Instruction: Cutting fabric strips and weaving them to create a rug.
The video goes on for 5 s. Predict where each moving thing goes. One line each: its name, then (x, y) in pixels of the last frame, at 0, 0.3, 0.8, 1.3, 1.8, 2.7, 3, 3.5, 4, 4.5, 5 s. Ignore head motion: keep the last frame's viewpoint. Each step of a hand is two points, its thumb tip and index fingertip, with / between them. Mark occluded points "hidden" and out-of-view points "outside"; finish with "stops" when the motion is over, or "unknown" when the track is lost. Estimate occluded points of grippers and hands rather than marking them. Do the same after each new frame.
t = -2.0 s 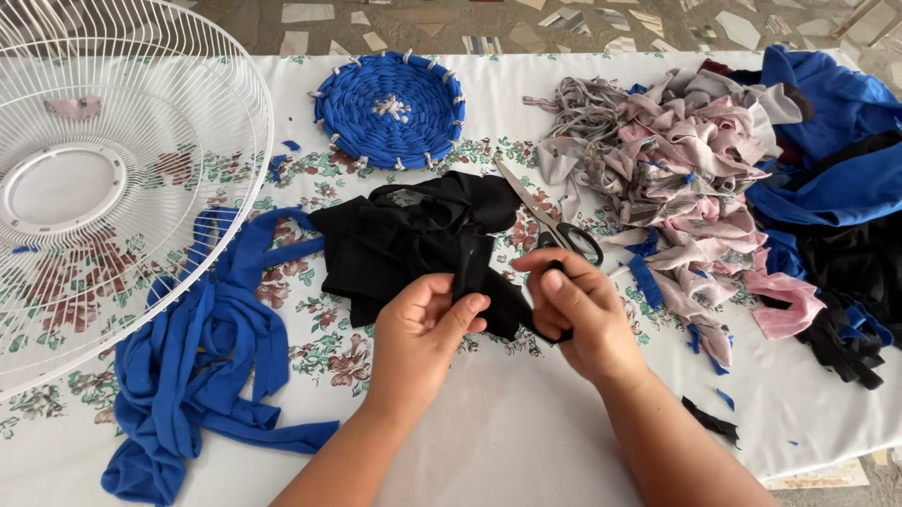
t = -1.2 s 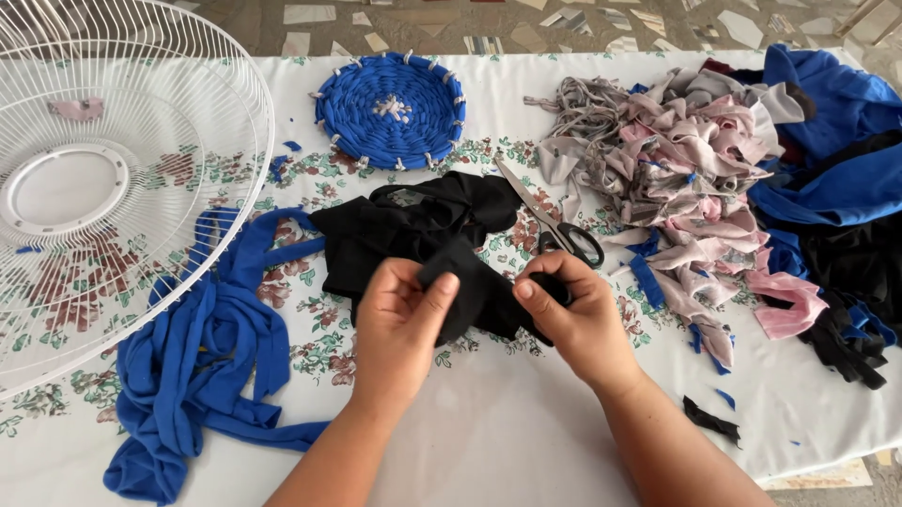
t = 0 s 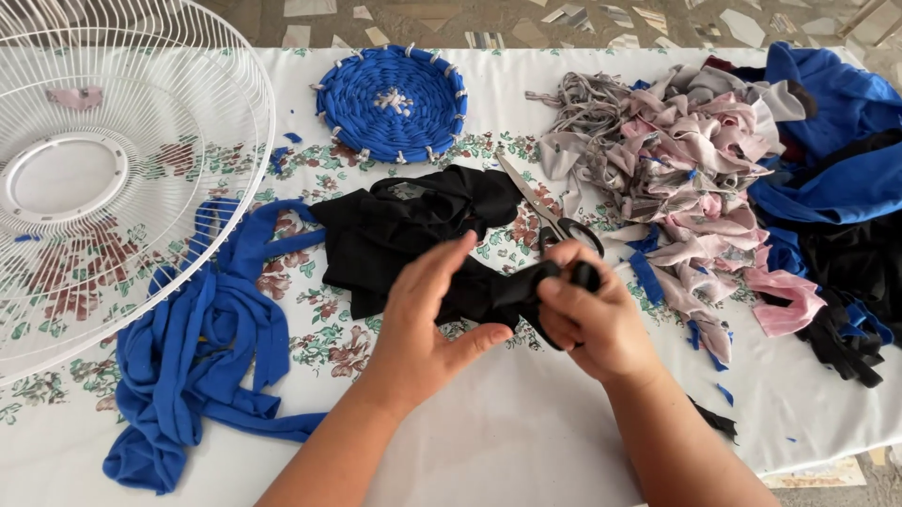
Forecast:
black fabric strip: (521, 293) (506, 296) (494, 297) (491, 284) (492, 287) (499, 292) (494, 289) (481, 312) (491, 322) (492, 323) (499, 322)
left hand: (513, 338)/(475, 237) (489, 304)/(488, 290) (452, 286)/(448, 279) (472, 291)/(470, 278) (479, 283)/(483, 283) (494, 303)/(490, 303) (480, 298)/(485, 287) (463, 300)/(475, 290) (470, 303)/(481, 306) (466, 296)/(485, 303) (475, 299)/(486, 314)
right hand: (549, 285)/(550, 270) (528, 292)/(528, 278) (555, 281)/(518, 256) (509, 292)/(511, 282) (490, 308)/(492, 294) (500, 296)/(513, 292) (496, 283)/(509, 291) (503, 290)/(487, 300) (492, 304)/(489, 300) (491, 300)/(494, 295) (505, 303)/(506, 301)

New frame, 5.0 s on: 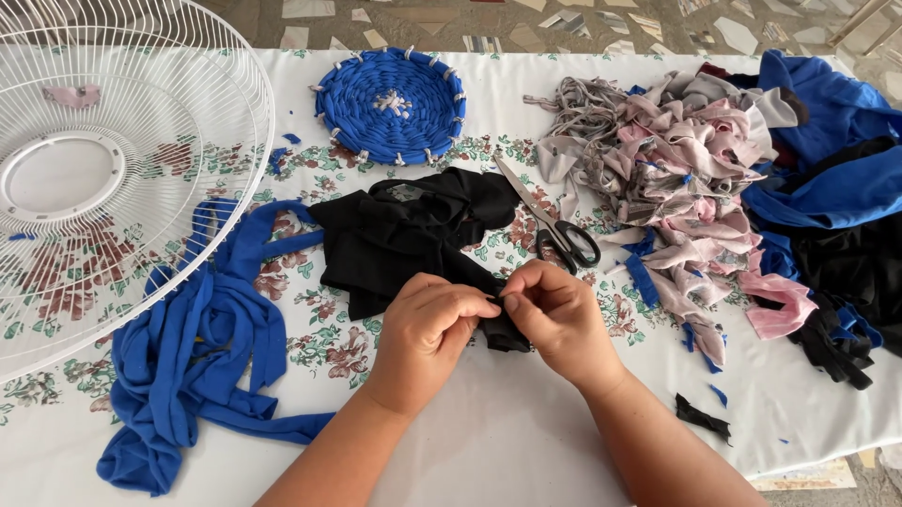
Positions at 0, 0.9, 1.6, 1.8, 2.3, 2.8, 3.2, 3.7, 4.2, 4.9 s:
black fabric strip: (502, 321) (494, 325) (492, 310) (490, 318) (523, 287) (464, 336) (491, 290) (482, 255) (444, 255) (472, 232)
left hand: (479, 298)/(490, 313) (477, 297)/(501, 299) (475, 299)/(495, 280) (488, 302)/(505, 283) (482, 310)/(484, 344) (473, 303)/(487, 332) (479, 304)/(490, 336) (473, 259)/(489, 293) (431, 223)/(455, 252) (452, 254)/(468, 240)
right hand: (507, 303)/(508, 301) (499, 306)/(501, 294) (514, 283)/(510, 276) (501, 292)/(501, 287) (637, 219)/(633, 223) (487, 299)/(476, 296) (529, 233)/(528, 237) (487, 168)/(499, 200) (456, 184)/(456, 227) (513, 145)/(531, 147)

